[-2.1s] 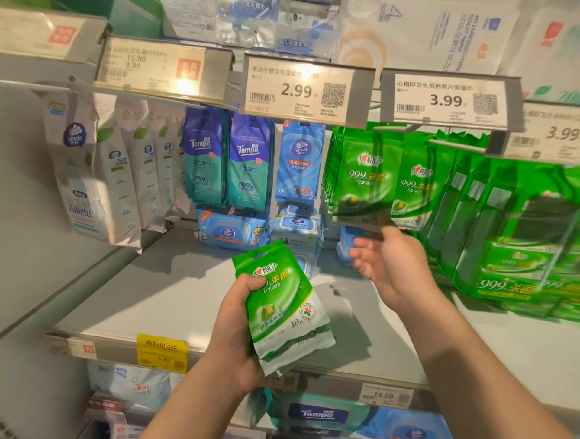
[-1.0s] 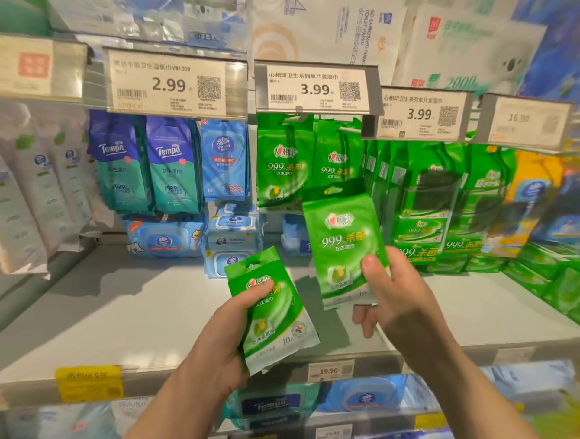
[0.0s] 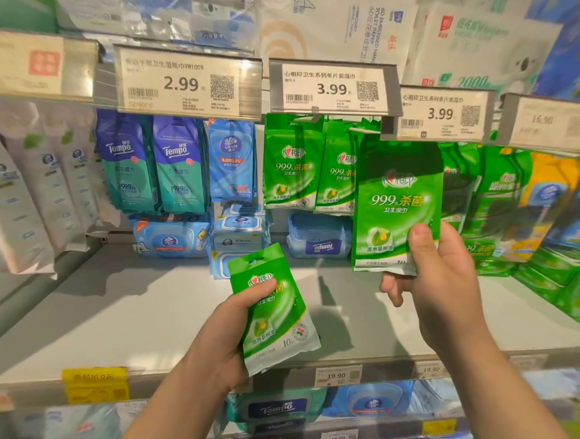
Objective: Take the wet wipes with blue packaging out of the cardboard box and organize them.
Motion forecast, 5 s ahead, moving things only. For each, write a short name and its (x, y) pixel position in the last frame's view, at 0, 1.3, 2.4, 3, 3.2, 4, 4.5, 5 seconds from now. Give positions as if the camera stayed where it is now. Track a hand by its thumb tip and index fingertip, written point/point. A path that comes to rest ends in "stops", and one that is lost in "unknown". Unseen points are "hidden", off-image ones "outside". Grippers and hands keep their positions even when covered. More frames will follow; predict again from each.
green wet wipes pack: (397, 205) (372, 196) (345, 172) stops
green wet wipes pack: (274, 309) (259, 310) (261, 307) (302, 285) (319, 250) (333, 191) (312, 188) (297, 174)
green wet wipes pack: hidden hidden hidden (257, 316) (251, 310) (244, 305) (238, 303) (229, 304)
left hand: (285, 288)/(291, 290) (262, 298)/(273, 292) (271, 297)/(280, 289) (261, 279)/(278, 287) (252, 287)/(265, 291) (242, 284)/(254, 288) (233, 293)/(244, 286) (226, 295)/(235, 289)
right hand: (419, 223)/(405, 238) (363, 227)/(354, 232) (322, 252)/(317, 274) (320, 284)/(332, 283) (342, 258)/(341, 259) (355, 206)/(351, 207) (330, 236)/(324, 255) (318, 210)/(311, 225)

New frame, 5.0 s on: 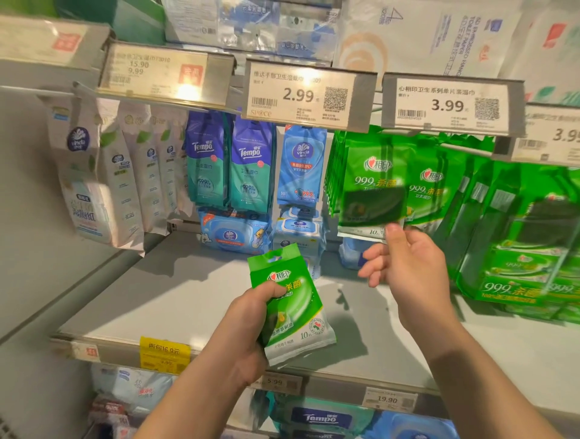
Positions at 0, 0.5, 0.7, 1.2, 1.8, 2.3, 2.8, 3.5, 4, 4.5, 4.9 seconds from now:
green wet wipes pack: (290, 304) (293, 307) (306, 309) (359, 322) (478, 263) (519, 222) (495, 232) (455, 207) (444, 198) (436, 195) (436, 195)
green wet wipes pack: hidden (260, 285) (268, 287) (301, 322) (322, 310) (318, 308) (316, 311) (309, 311) (312, 313) (323, 312) (348, 301)
left hand: (289, 295)/(296, 291) (294, 300)/(296, 293) (309, 301)/(308, 292) (335, 301)/(340, 299) (334, 307)/(334, 289) (330, 305)/(331, 289) (327, 308)/(325, 292) (319, 307)/(317, 292) (322, 310)/(319, 292) (331, 314)/(332, 290) (357, 314)/(361, 279)
right hand: (391, 224)/(381, 238) (393, 235)/(380, 247) (374, 263)/(364, 283) (359, 323)/(359, 338) (488, 284)/(474, 293) (527, 248)/(507, 254) (509, 252)/(490, 273) (463, 240)/(457, 264) (452, 229)/(443, 244) (409, 290)/(403, 299) (379, 347)/(370, 356)

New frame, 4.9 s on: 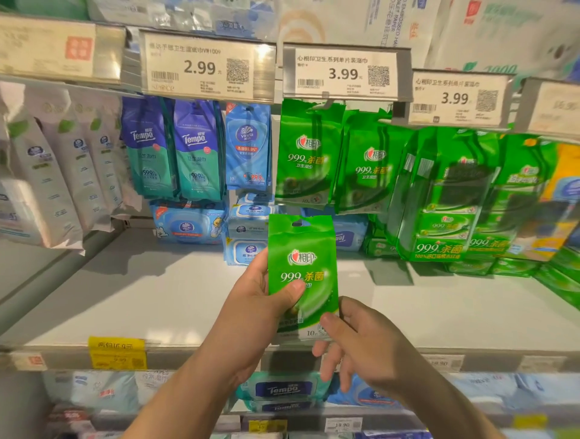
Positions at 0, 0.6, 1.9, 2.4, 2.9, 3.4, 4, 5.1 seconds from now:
green wet wipes pack: (303, 278) (373, 222) (379, 190) (366, 178) (352, 168) (352, 168) hidden hidden
left hand: (300, 285)/(302, 253) (348, 267)/(362, 251) (359, 219)/(362, 241) (359, 208)/(362, 229) (327, 271)/(303, 266) (134, 414)/(89, 355) unknown
right hand: (323, 314)/(316, 323) (404, 266)/(384, 285) (398, 232)/(382, 254) (394, 216)/(375, 237) (352, 265)/(345, 283) (200, 355)/(203, 318) unknown

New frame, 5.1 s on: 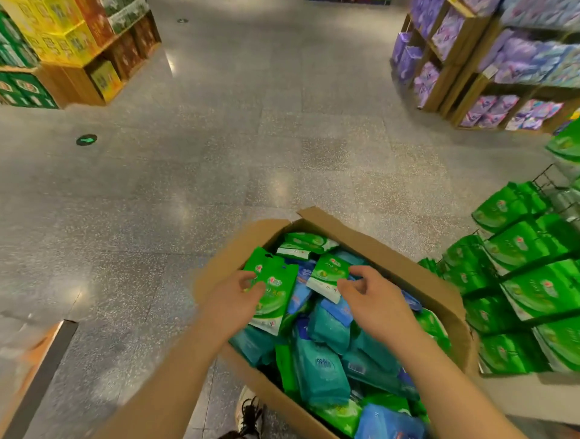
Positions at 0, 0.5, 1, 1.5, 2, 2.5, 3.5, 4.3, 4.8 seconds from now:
bunch of green wet wipes packs: (269, 290) (265, 286) (272, 286) (250, 274) (233, 281) (251, 279) (214, 275) (218, 279) (250, 267)
green wet wipes pack: (310, 242) (310, 242) (310, 242) (310, 242) (305, 243) (263, 248) (204, 274) (215, 276) hidden
green wet wipes pack: (295, 251) (295, 251) (295, 251) (295, 251) (295, 251) (294, 249) (292, 245) (281, 234) (251, 265)
left hand: (263, 281)/(255, 271) (250, 287)/(245, 286) (271, 291)/(259, 280) (257, 278)/(249, 266) (231, 263)/(236, 265) (236, 240)/(264, 254) (202, 259)/(217, 263) (211, 250)/(228, 263) (252, 253)/(261, 253)
right hand: (339, 278)/(346, 267) (276, 291)/(285, 288) (285, 277)/(295, 286) (303, 241)/(309, 249) (315, 243)/(317, 245) (260, 253)/(277, 246) (303, 253)/(304, 255) (286, 248)/(298, 231) (277, 251)/(280, 245)

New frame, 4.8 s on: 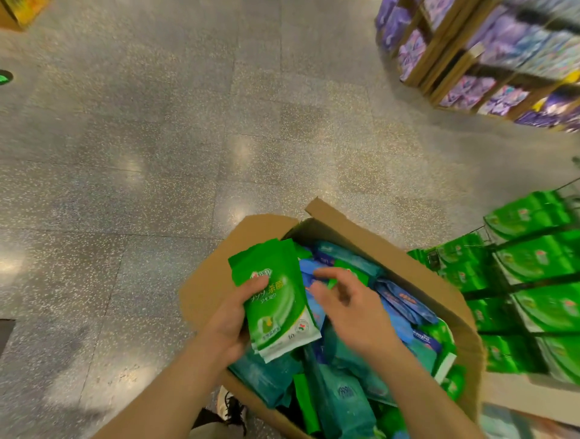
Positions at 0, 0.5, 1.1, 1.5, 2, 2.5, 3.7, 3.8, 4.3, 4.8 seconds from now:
bunch of green wet wipes packs: (275, 302) (249, 323) (274, 337) (286, 326) (259, 334) (295, 325) hidden hidden hidden hidden
green wet wipes pack: (275, 299) (247, 321) (271, 328) hidden hidden hidden hidden hidden hidden hidden
green wet wipes pack: (347, 276) (345, 291) (312, 299) (287, 318) (259, 327) (295, 320) hidden hidden hidden hidden
green wet wipes pack: (306, 404) (306, 404) (306, 404) (306, 404) (312, 392) (416, 377) hidden hidden hidden hidden
left hand: (277, 284)/(286, 281) (242, 308)/(255, 292) (261, 286)/(292, 291) (288, 314)/(299, 289) (259, 320)/(271, 302) (301, 302)/(305, 297) unknown
right hand: (313, 284)/(314, 274) (333, 289)/(343, 297) (321, 301)/(332, 268) (329, 304)/(321, 292) (316, 400)/(326, 388) (435, 333)/(416, 318) unknown

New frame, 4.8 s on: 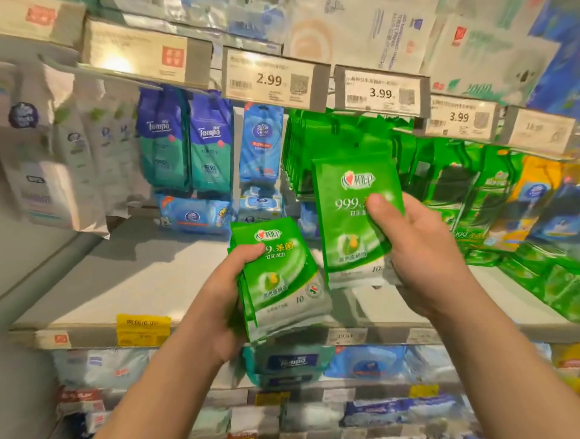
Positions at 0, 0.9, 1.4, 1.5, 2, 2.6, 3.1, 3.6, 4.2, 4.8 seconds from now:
bunch of green wet wipes packs: (278, 278) (289, 272) (282, 271) (283, 272) (298, 274) (315, 286) (327, 277) (319, 279) (322, 281) (317, 271)
green wet wipes pack: (280, 274) (289, 266) (282, 265) (283, 267) (298, 268) (348, 264) (428, 197) (428, 190) (415, 194) (391, 177)
green wet wipes pack: (359, 213) (352, 180) (334, 162) stops
left hand: (266, 251)/(291, 256) (280, 246)/(283, 244) (274, 246)/(276, 243) (275, 247)/(280, 243) (285, 247)/(302, 249) (323, 249)/(340, 258) (330, 252)/(336, 252) (323, 252)/(323, 252) (324, 256)/(327, 256) (316, 250)/(322, 246)
right hand: (365, 195)/(354, 195) (355, 185)/(346, 186) (339, 183)/(344, 208) (337, 180)/(339, 204) (340, 217)/(335, 233) (358, 251)/(355, 265) (452, 209)/(446, 196) (447, 194)/(440, 196) (434, 209)/(416, 210) (406, 200)/(397, 214)

